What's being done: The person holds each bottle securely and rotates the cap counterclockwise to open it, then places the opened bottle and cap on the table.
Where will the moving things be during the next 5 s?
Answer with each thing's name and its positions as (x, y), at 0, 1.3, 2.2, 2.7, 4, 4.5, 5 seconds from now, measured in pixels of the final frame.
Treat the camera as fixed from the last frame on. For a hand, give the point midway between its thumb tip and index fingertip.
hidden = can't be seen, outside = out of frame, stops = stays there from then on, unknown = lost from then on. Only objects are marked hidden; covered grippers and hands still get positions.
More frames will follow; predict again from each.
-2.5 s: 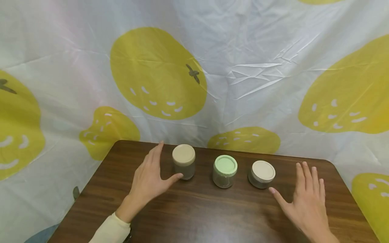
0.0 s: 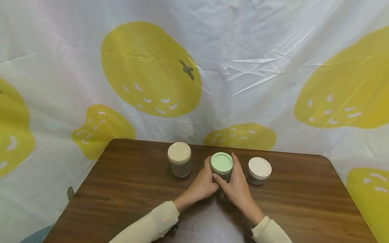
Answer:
medium clear glass jar: (221, 173) (224, 176) (221, 191) (218, 201) (215, 202) stops
mint green lid: (222, 163) (226, 167) (233, 185) (232, 196) (229, 199) (229, 198) (231, 200)
left hand: (216, 166) (218, 168) (224, 182) (223, 192) (222, 195) (223, 195) (223, 199)
right hand: (224, 160) (227, 167) (232, 184) (231, 194) (234, 182) (227, 187) (226, 191)

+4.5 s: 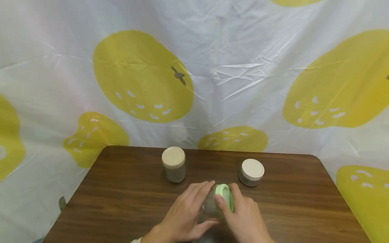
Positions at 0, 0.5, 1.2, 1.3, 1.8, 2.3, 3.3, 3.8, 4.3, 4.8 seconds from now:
medium clear glass jar: (210, 202) (209, 205) (209, 206) stops
mint green lid: (224, 199) (225, 202) (226, 203) (226, 205) (226, 208) (227, 210) (225, 206) stops
left hand: (217, 197) (218, 200) (218, 200) (218, 201) (219, 205) (220, 205) (218, 202) stops
right hand: (221, 189) (220, 193) (219, 196) (219, 197) (220, 199) (221, 201) (224, 197) (222, 199) (220, 199) (224, 192)

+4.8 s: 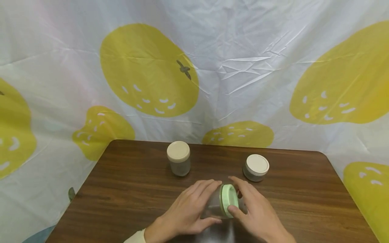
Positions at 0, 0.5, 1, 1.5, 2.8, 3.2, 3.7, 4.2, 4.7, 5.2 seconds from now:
medium clear glass jar: (214, 202) (214, 202) (215, 202) (214, 200) (214, 201) (214, 201) (212, 200) (211, 200) (212, 197) (213, 194)
mint green lid: (230, 200) (230, 201) (231, 201) (229, 198) (230, 200) (230, 199) (228, 199) (228, 201) (236, 200) (239, 199)
left hand: (222, 197) (222, 196) (224, 197) (222, 195) (221, 195) (222, 195) (220, 194) (220, 195) (218, 193) (216, 189)
right hand: (228, 186) (236, 190) (231, 196) (226, 191) (235, 182) (229, 191) (226, 191) (226, 195) (232, 194) (238, 194)

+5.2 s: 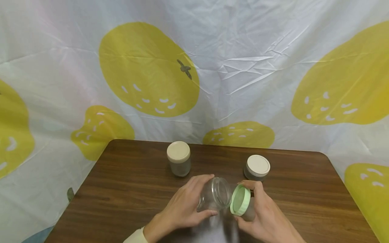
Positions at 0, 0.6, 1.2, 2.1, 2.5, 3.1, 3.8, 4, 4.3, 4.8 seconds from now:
medium clear glass jar: (213, 195) (213, 186) (217, 173) (222, 165) (223, 164) (223, 165) (222, 164) stops
mint green lid: (240, 200) (239, 202) (232, 202) (223, 192) (222, 190) (223, 191) (222, 196) (219, 196) stops
left hand: (217, 190) (216, 180) (218, 168) (223, 160) (224, 160) (223, 160) stops
right hand: (239, 196) (239, 198) (232, 198) (226, 191) (224, 187) (224, 185) (223, 194) (221, 193) (218, 190) (218, 191)

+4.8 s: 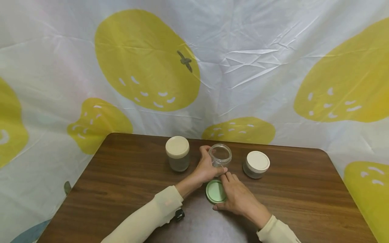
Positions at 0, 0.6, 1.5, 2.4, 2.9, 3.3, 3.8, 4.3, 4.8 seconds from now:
left hand: (220, 157) (219, 158) (226, 155) (254, 162) (254, 160) (250, 160) (252, 162) (254, 163) (261, 162)
right hand: (217, 187) (219, 190) (240, 184) (271, 164) (266, 157) (261, 157) (259, 158) (258, 158) (264, 158)

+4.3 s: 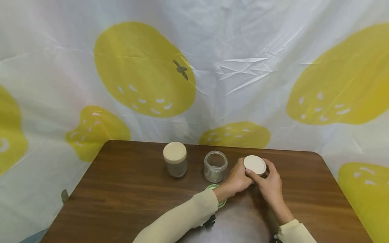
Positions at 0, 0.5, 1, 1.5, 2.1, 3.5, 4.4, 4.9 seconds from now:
short glass jar with white lid: (254, 168) (257, 168) (255, 179) (241, 190) (230, 199) (225, 206) stops
left hand: (251, 167) (257, 165) (255, 175) (241, 189) (233, 196) (227, 202) stops
right hand: (254, 162) (259, 161) (257, 171) (245, 183) (234, 190) (225, 194) (225, 190) (228, 194)

